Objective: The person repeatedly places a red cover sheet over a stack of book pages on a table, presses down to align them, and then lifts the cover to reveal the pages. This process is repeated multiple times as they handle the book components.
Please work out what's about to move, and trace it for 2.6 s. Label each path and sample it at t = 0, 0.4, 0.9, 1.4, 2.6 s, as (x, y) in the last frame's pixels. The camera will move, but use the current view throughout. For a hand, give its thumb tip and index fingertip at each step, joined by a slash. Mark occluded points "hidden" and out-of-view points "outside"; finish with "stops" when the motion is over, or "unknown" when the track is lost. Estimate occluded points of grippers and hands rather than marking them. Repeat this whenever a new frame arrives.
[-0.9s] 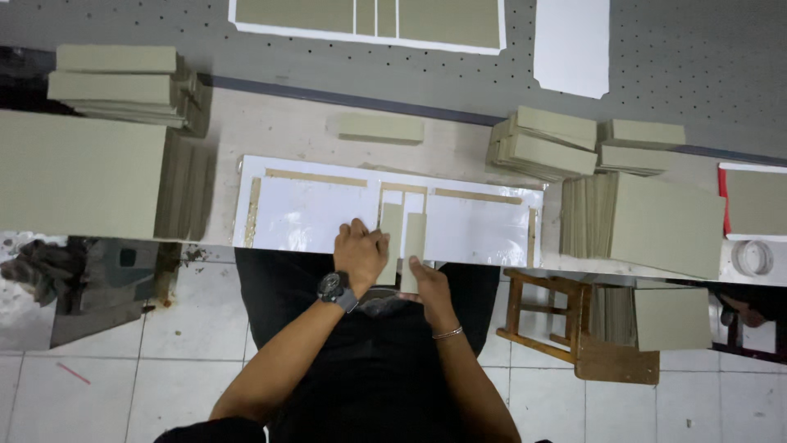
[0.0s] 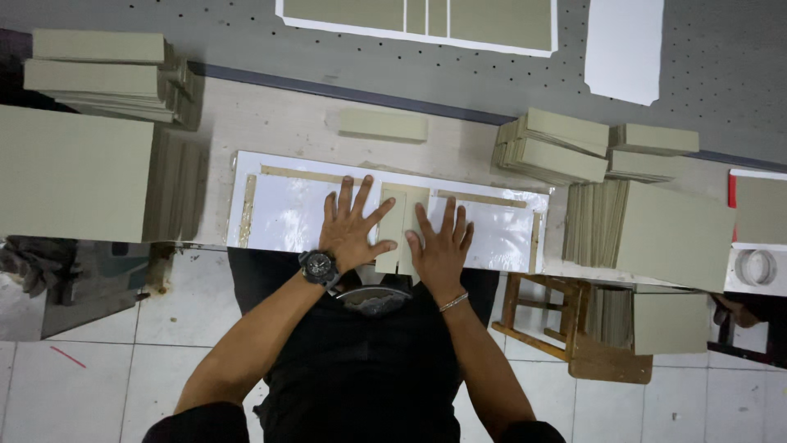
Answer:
large grey cardboard panel: (674, 236) (674, 236) (688, 236) (761, 334) (505, 269)
large grey cardboard panel: hidden hidden hidden (687, 237) (335, 213)
left hand: (396, 246)/(392, 199) (396, 247)/(394, 198) (531, 252)/(553, 211) (645, 274)/(657, 228) (310, 248)/(345, 240)
right hand: (408, 231)/(418, 205) (422, 230)/(438, 201) (651, 281)/(694, 253) (766, 368)/(777, 349) (496, 299)/(480, 284)

